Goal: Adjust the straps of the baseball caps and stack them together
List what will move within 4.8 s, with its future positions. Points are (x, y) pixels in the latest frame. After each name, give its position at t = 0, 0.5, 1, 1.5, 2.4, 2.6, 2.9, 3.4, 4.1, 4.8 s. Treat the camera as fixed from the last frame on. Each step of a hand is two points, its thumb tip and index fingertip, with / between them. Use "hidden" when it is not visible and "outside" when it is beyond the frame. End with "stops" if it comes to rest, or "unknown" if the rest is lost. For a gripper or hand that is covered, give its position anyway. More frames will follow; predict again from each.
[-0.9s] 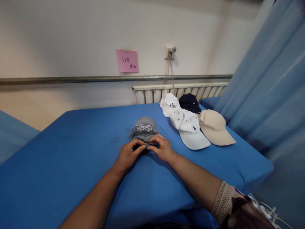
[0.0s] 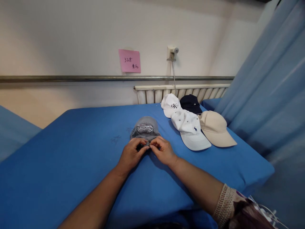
gray baseball cap with "Always" lettering: (145, 131) (145, 132) (145, 132) (145, 133) (146, 134) (146, 134) (146, 142) (145, 147) (148, 148) (141, 152)
left hand: (148, 146)/(146, 146) (149, 148)/(148, 144) (149, 148)/(148, 145) (148, 156)/(151, 148) (139, 154)/(143, 151) (136, 149)/(138, 148) (140, 147)/(140, 146) (142, 155)/(142, 156) (139, 140)/(140, 137) (135, 135)/(141, 137)
right hand: (152, 145)/(151, 146) (151, 145)/(154, 147) (156, 141)/(157, 143) (157, 144)/(154, 143) (154, 151)/(154, 152) (155, 149)/(155, 150) (152, 159)/(151, 160) (148, 158)/(149, 160) (163, 132)/(163, 136) (160, 134)/(158, 135)

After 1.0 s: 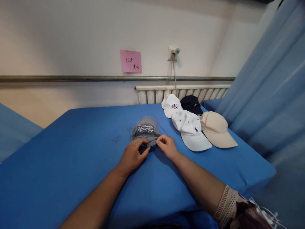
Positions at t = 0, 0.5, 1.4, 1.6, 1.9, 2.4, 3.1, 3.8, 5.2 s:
gray baseball cap with "Always" lettering: (146, 132) (145, 133) (146, 134) (146, 135) (146, 142) (145, 147) (149, 148) (141, 152) (148, 157)
left hand: (149, 148)/(148, 145) (149, 156)/(152, 149) (139, 154)/(144, 151) (136, 149)/(139, 148) (140, 147)/(140, 146) (142, 155)/(143, 156) (139, 140)/(141, 137) (135, 135)/(141, 137) (138, 135)/(140, 135)
right hand: (157, 141)/(158, 143) (157, 144)/(154, 144) (155, 151)/(154, 152) (156, 149)/(155, 150) (152, 159)/(152, 160) (149, 158)/(150, 160) (164, 132)/(164, 136) (160, 134)/(158, 135) (160, 144)/(163, 146)

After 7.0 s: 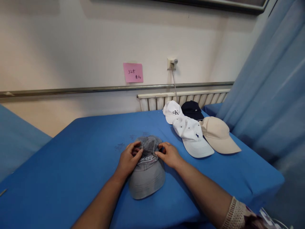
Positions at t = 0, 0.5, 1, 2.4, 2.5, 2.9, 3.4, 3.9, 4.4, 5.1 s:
gray baseball cap with "Always" lettering: (147, 167) (148, 168) (145, 171) (147, 174) (147, 174) (147, 173) (147, 173) (147, 172) (145, 173) (157, 133)
left hand: (143, 150)/(142, 143) (145, 152)/(145, 150) (138, 147)/(137, 143) (141, 148)/(142, 143) (140, 149)/(141, 143) (136, 151)/(136, 145) (136, 146)/(136, 143) (136, 143)/(137, 139) (147, 141)/(146, 139) (159, 113)/(158, 111)
right hand: (156, 153)/(157, 148) (160, 155)/(159, 156) (159, 153)/(160, 155) (148, 155)/(149, 156) (148, 154)/(149, 156) (150, 153)/(150, 155) (150, 153)/(150, 155) (149, 153)/(149, 154) (150, 152)/(149, 153) (168, 147)/(168, 149)

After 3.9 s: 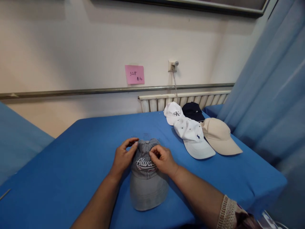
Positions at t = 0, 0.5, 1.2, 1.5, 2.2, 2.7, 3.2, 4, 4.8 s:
gray baseball cap with "Always" lettering: (148, 173) (147, 174) (159, 134) (160, 127) stops
left hand: (138, 143)/(138, 140) (148, 142)/(148, 140) (161, 114)/(159, 113) (162, 108)/(160, 108) (157, 130)/(155, 129) (151, 162)/(151, 163) (143, 149)/(141, 137) (128, 130)/(108, 113) (134, 132)/(119, 115)
right hand: (151, 154)/(151, 155) (151, 153)/(151, 154) (170, 148)/(169, 150) (167, 147)/(166, 149) (167, 150)/(166, 152) (166, 156)/(166, 157) (178, 141)/(181, 123) (179, 122)/(184, 106) (174, 126)/(179, 110)

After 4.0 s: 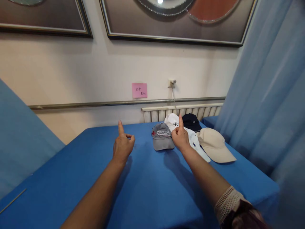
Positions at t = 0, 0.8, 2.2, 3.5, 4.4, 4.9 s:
gray baseball cap with "Always" lettering: (163, 136) (163, 136) (161, 136) (155, 150) (158, 149) (158, 149)
left hand: (133, 136)/(118, 122) (138, 138)/(127, 124) (146, 158)/(147, 155) (143, 152)/(145, 149) (154, 156)/(155, 152) (154, 156)/(154, 153)
right hand: (176, 131)/(181, 116) (172, 134)/(176, 120) (170, 146)/(168, 139) (167, 150)/(168, 140) (158, 154)/(156, 156) (157, 152)/(158, 154)

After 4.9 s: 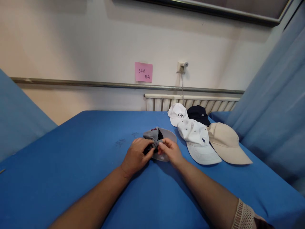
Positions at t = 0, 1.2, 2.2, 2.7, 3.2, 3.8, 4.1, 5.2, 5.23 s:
left hand: (153, 148)/(155, 145) (155, 151)/(156, 147) (156, 150)/(158, 146) (153, 150)/(155, 145) (153, 149)/(155, 147) (153, 150)/(155, 144) (145, 144)/(149, 142) stops
right hand: (158, 144)/(159, 147) (160, 142)/(158, 146) (160, 148)/(155, 145) (157, 150)/(153, 145) (156, 150)/(153, 145) (157, 149)/(158, 143) (157, 148)/(158, 142) (153, 153)/(152, 155) (153, 153)/(152, 156)

